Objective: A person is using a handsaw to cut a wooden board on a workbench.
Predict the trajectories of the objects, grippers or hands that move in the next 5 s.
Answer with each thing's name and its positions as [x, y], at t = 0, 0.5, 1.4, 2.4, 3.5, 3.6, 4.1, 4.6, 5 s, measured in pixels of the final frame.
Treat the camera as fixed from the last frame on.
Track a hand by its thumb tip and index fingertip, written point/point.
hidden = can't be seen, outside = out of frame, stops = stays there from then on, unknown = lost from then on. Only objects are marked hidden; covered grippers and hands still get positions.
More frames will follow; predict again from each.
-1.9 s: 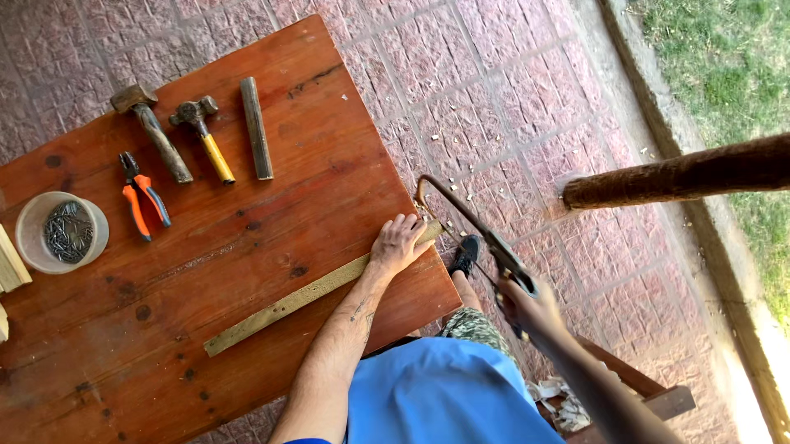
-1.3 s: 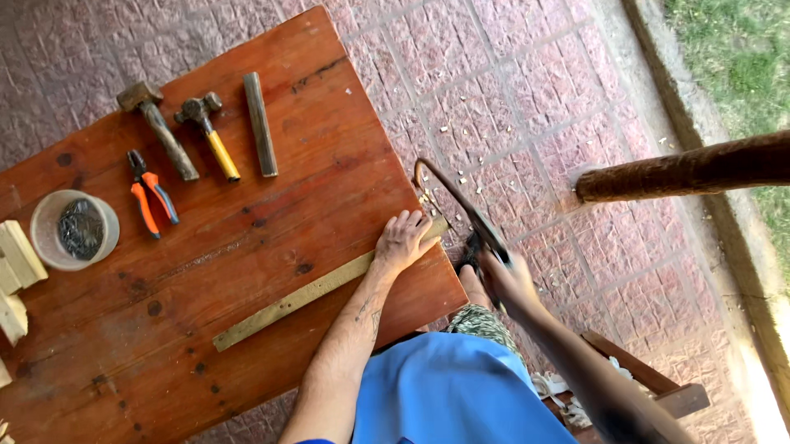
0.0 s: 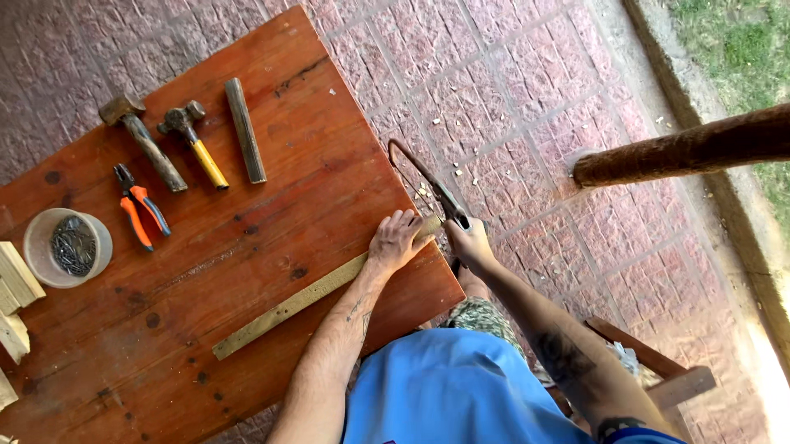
metal-framed hacksaw: [436, 187] [487, 244] [461, 226] [466, 233] [456, 219] [439, 193] [437, 201] [466, 221] [476, 224]
right hand: [446, 226]/[449, 241] [513, 310]/[524, 338] [476, 278]/[485, 297] [485, 290]/[494, 309] [471, 270]/[479, 287] [446, 239]/[451, 253] [450, 249]/[454, 260] [482, 265]/[485, 281] [489, 280]/[498, 302]

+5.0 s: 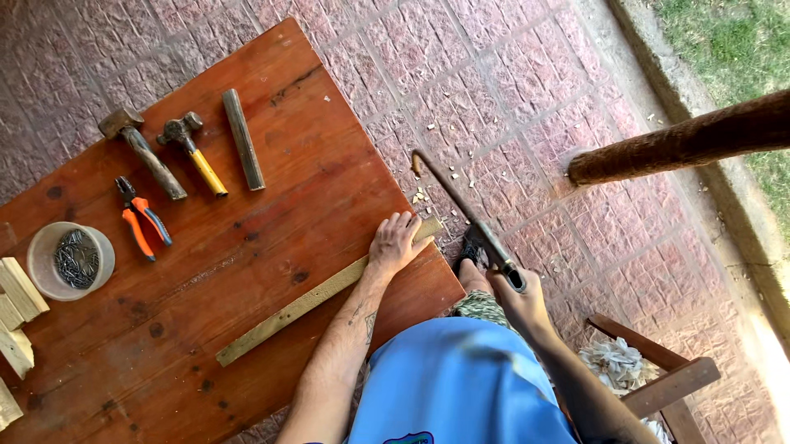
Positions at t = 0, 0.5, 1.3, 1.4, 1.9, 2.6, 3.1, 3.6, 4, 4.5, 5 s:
metal-framed hacksaw: [473, 221] [459, 232] [445, 216] [430, 198] [463, 235] [449, 217] [421, 178] [449, 219] [438, 206] [416, 179] [460, 230]
right hand: [488, 275]/[497, 297] [478, 286]/[488, 308] [465, 269]/[475, 286] [446, 240]/[455, 255] [488, 293]/[505, 317] [470, 267]/[463, 269] [431, 214]/[437, 224] [464, 272]/[475, 290] [448, 251]/[455, 269] [423, 208]/[431, 221] [481, 286]/[480, 296]

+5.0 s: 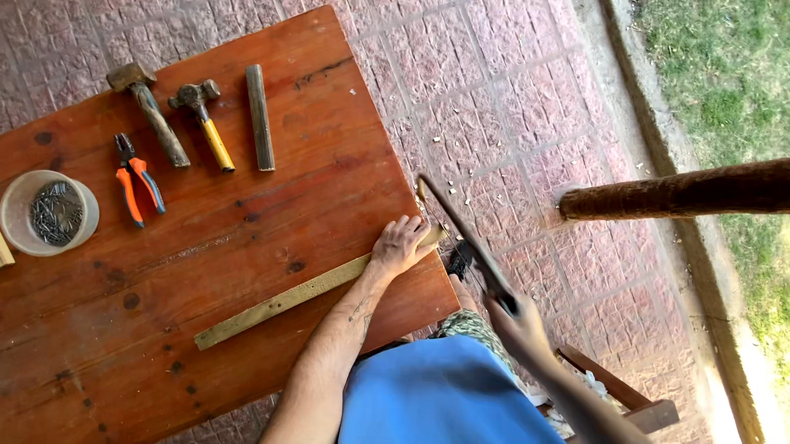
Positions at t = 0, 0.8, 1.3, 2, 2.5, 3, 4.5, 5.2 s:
metal-framed hacksaw: [472, 243] [445, 203] [494, 250] [463, 217] [476, 239] [459, 216] [457, 218] [439, 194]
right hand: [486, 301]/[483, 310] [449, 242]/[452, 249] [519, 321]/[519, 338] [472, 266]/[482, 289] [494, 300]/[504, 325] [472, 266]/[480, 286] [473, 271]/[478, 288] [447, 236]/[452, 249]

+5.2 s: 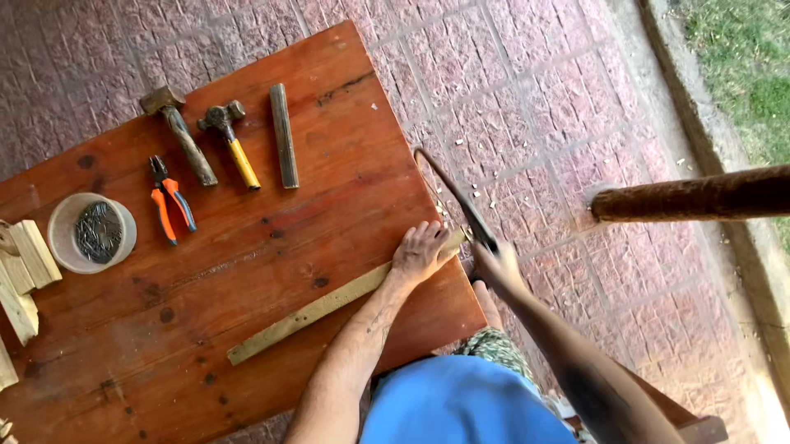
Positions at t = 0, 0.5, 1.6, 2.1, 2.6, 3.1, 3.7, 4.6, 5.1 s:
metal-framed hacksaw: [463, 203] [478, 231] [462, 200] [461, 198] [466, 200] [469, 208] [470, 220] [462, 198] [468, 214]
right hand: [471, 246]/[477, 260] [490, 282]/[503, 298] [468, 240]/[477, 257] [470, 241]/[475, 261] [474, 250]/[478, 266] [475, 262]/[482, 279] [478, 276]/[485, 293] [467, 246]/[473, 261] [477, 269]/[483, 283]

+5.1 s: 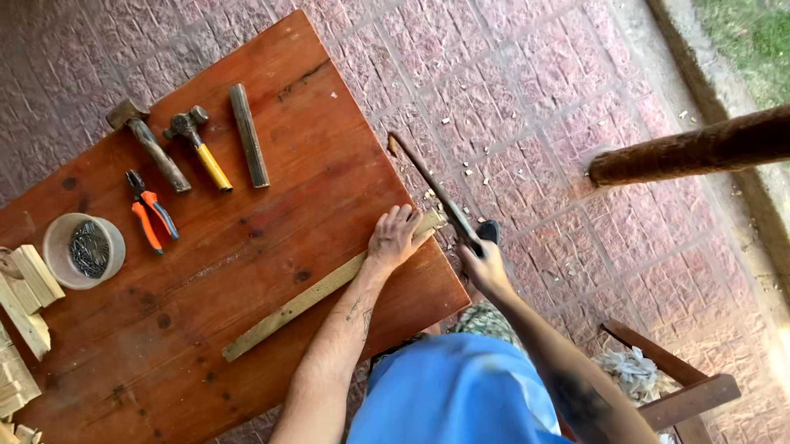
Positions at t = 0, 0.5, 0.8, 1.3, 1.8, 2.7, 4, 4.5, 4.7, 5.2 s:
metal-framed hacksaw: [442, 197] [482, 231] [513, 234] [473, 245] [469, 248] [466, 245] [456, 227] [423, 171] [426, 179] [478, 245]
right hand: [455, 252]/[462, 266] [502, 281]/[508, 298] [518, 284]/[525, 302] [487, 302]/[496, 322] [487, 306]/[496, 326] [486, 309]/[493, 326] [471, 286]/[482, 301] [436, 209]/[442, 223] [442, 219]/[449, 231] [500, 312]/[511, 338]

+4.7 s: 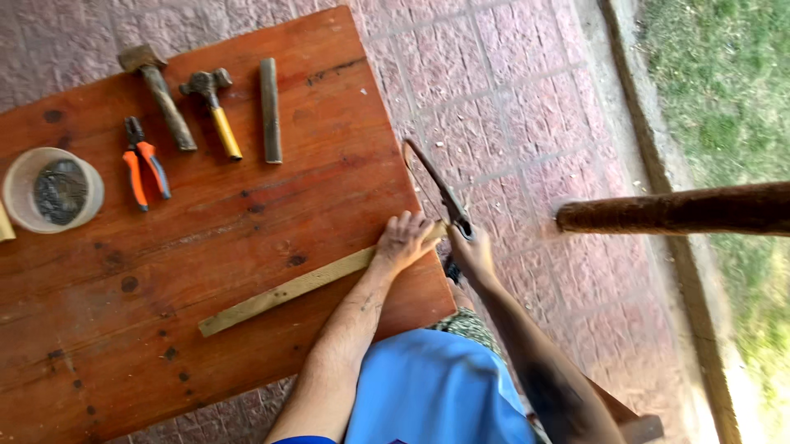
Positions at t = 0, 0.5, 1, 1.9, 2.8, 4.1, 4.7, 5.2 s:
metal-framed hacksaw: [443, 190] [486, 257] [488, 259] [496, 269] [487, 260] [450, 210] [470, 244] [442, 189]
right hand: [450, 229]/[457, 242] [498, 321]/[507, 347] [500, 323]/[513, 349] [510, 334]/[516, 359] [501, 316]/[515, 345] [457, 251]/[463, 268] [477, 298]/[488, 321] [446, 224]/[448, 238]

